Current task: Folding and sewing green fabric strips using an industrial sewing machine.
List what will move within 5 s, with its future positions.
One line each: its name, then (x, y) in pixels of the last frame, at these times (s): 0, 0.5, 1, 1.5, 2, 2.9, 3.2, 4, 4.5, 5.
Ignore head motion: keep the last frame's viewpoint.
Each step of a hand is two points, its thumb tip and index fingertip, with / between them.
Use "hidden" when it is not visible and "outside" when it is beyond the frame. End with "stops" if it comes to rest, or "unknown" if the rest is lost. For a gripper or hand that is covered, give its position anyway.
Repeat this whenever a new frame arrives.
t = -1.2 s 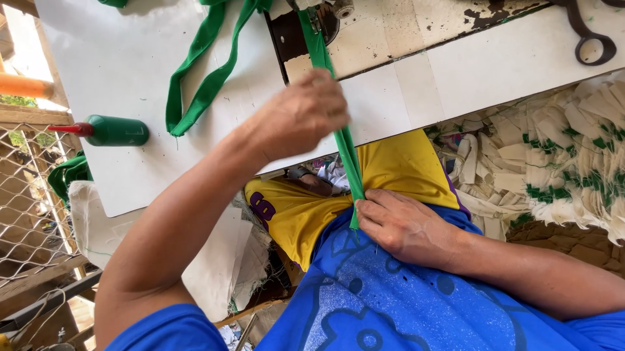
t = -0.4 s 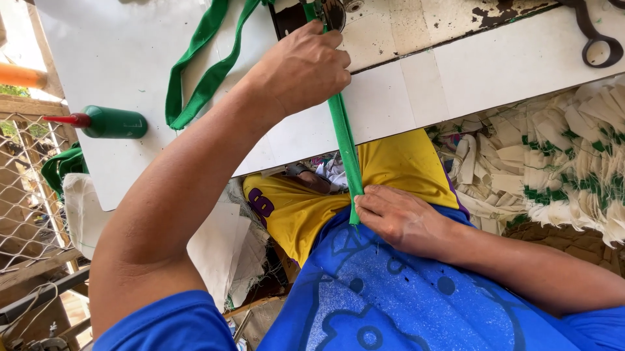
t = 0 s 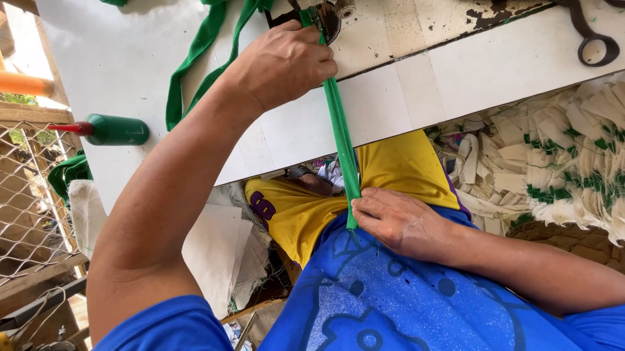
folded green fabric strip: (338, 119) (333, 119) (339, 151) (334, 120) (338, 118) (330, 109) (328, 106) (334, 122) (326, 98) (327, 88)
left hand: (323, 68)/(315, 74) (323, 84)/(316, 55) (350, 103)/(359, 96) (321, 73)/(324, 55) (317, 75)/(321, 73) (340, 102)/(327, 74) (337, 96)/(326, 67) (343, 103)/(330, 75) (332, 85)/(322, 59) (334, 98)/(324, 78)
right hand: (360, 213)/(360, 214) (353, 226)/(345, 216) (357, 220)/(348, 215) (370, 222)/(354, 212) (367, 222)/(355, 208) (351, 215)/(343, 205) (350, 208)/(342, 195) (348, 194)/(339, 190) (342, 169)/(334, 162) (348, 149)/(337, 145)

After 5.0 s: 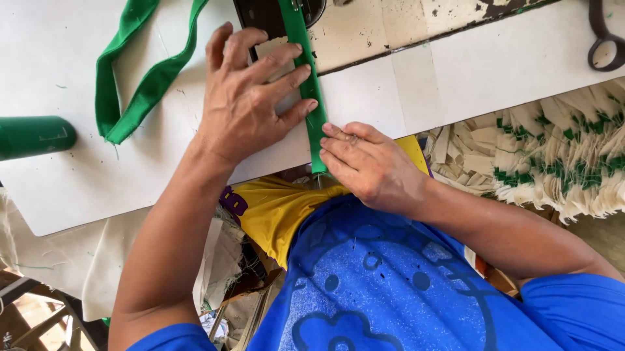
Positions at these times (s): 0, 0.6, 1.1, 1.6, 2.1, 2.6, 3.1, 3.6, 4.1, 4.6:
folded green fabric strip: (310, 86) (305, 67) (296, 42) (296, 33) (292, 31) (289, 24) (278, 8) (278, 12) (286, 24) (285, 12)
left hand: (318, 97)/(306, 72) (313, 94)/(306, 80) (302, 56)/(292, 43) (302, 63)/(297, 61) (306, 82)/(304, 70) (301, 68)/(300, 65) (301, 56)/(295, 40) (293, 56)/(298, 43) (306, 84)/(304, 75) (302, 71)/(298, 68)
right hand: (335, 161)/(322, 154) (329, 111)/(322, 111) (314, 68)/(313, 74) (314, 79)/(317, 76) (324, 88)/(317, 73) (316, 71)/(318, 67) (311, 49)/(310, 47) (313, 49)/(306, 22) (306, 71)/(311, 74) (313, 73)/(307, 75)

